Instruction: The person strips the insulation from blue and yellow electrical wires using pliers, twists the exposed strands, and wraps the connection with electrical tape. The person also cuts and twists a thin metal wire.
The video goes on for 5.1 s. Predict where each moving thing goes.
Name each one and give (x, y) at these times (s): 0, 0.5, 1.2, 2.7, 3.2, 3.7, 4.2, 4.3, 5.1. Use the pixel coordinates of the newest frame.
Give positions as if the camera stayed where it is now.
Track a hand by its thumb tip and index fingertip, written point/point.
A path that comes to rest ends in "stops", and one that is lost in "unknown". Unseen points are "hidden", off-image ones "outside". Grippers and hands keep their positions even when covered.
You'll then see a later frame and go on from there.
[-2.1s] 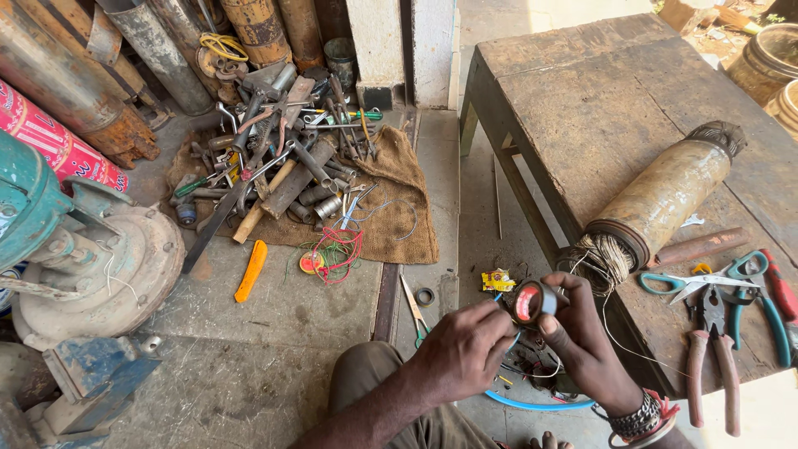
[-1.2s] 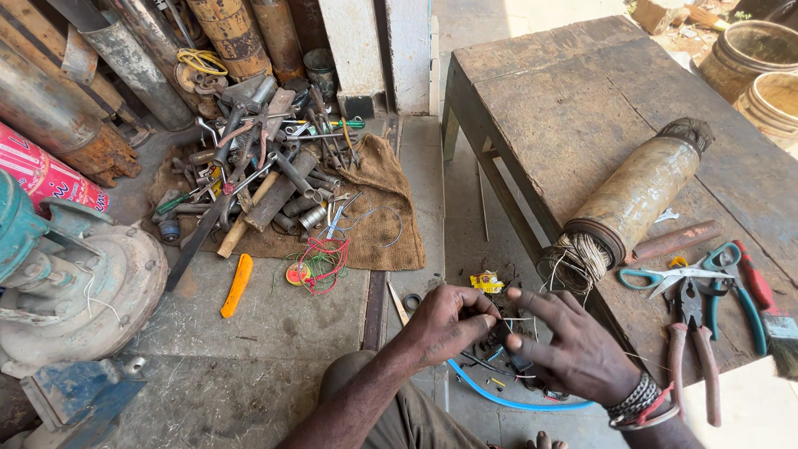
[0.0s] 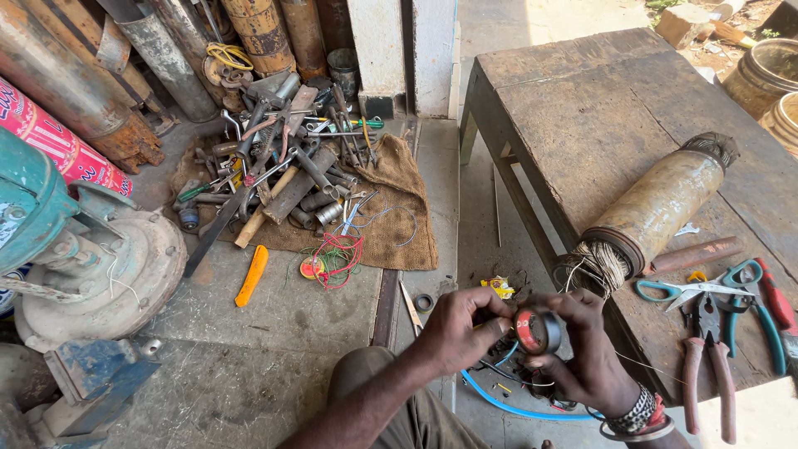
black electrical tape roll with red core: (537, 332) (539, 344) (541, 356) (539, 368) (603, 349) (665, 330) (664, 337) stops
blue electrical cable: (494, 402) (507, 410) (524, 413) (527, 414) (510, 388) (542, 424) (520, 417) (517, 415) (542, 436)
thin white motor lead wires: (571, 274) (570, 277) (563, 302) (570, 305) (549, 297) (560, 321) (572, 291) (571, 289) (567, 302)
left hand: (509, 325)/(507, 325) (511, 337)/(507, 331) (511, 347)/(513, 347) (522, 348)/(520, 346) (498, 311)/(494, 316) (509, 373)/(514, 355) (502, 363)/(506, 319) (502, 358)/(502, 311) (506, 411)/(508, 394)
right hand: (535, 347)/(551, 303) (517, 314)/(523, 315) (560, 361)/(561, 358) (531, 379)/(530, 363) (545, 400)/(544, 368) (644, 324)/(673, 307) (536, 376)/(513, 343) (536, 375)/(513, 346) (533, 395)/(526, 374)

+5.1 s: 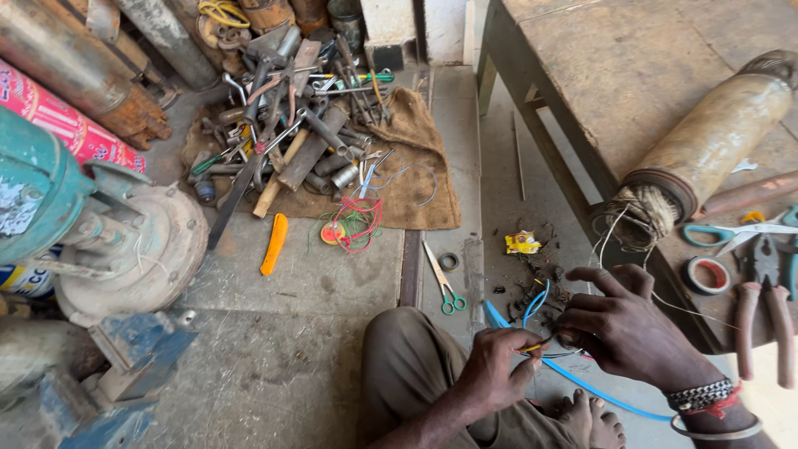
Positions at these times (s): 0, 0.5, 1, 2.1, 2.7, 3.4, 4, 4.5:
blue electrical cable: (576, 380) (587, 382) (616, 384) (588, 387) (576, 377) (569, 373) (548, 357) (545, 301)
thin white motor lead wires: (602, 247) (609, 264) (627, 275) (610, 277) stops
black tape strip with yellow backing: hidden hidden hidden (585, 343) (560, 343) (563, 357) (565, 368) (553, 346)
left hand: (538, 358)/(540, 342) (548, 339)/(553, 319) (586, 365)/(592, 342) (554, 337)/(569, 333) (556, 348)/(568, 312) (559, 349)/(566, 342) (544, 326)/(541, 335) (543, 324)/(543, 331)
right hand: (567, 342)/(558, 321) (647, 268)/(638, 246) outside (627, 346)/(612, 336) (574, 348)/(570, 338) (568, 364)/(591, 301) (560, 363)/(565, 362) (552, 360)/(569, 344)

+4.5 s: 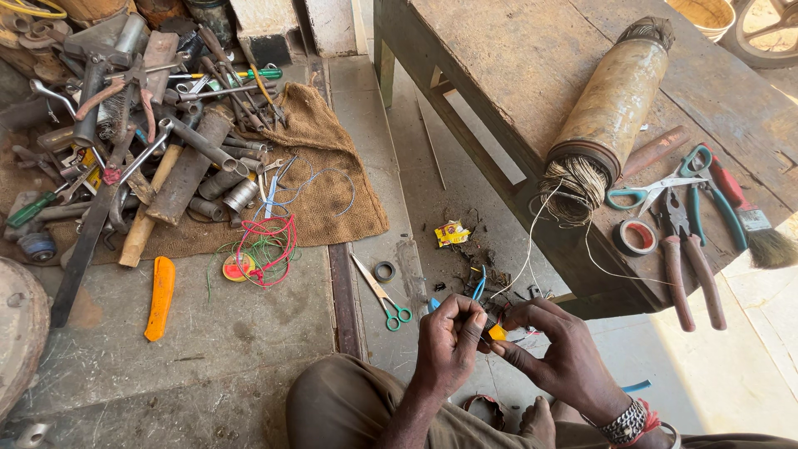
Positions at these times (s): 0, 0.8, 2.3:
blue electrical cable: (479, 287) (479, 287) (483, 341)
black tape strip with yellow backing: (495, 332) (496, 339) (502, 350)
left hand: (482, 311)/(482, 319) (488, 318)/(484, 325) (486, 324)/(474, 299)
right hand: (497, 347)/(509, 326) (498, 357)/(500, 317) (491, 366)/(490, 345)

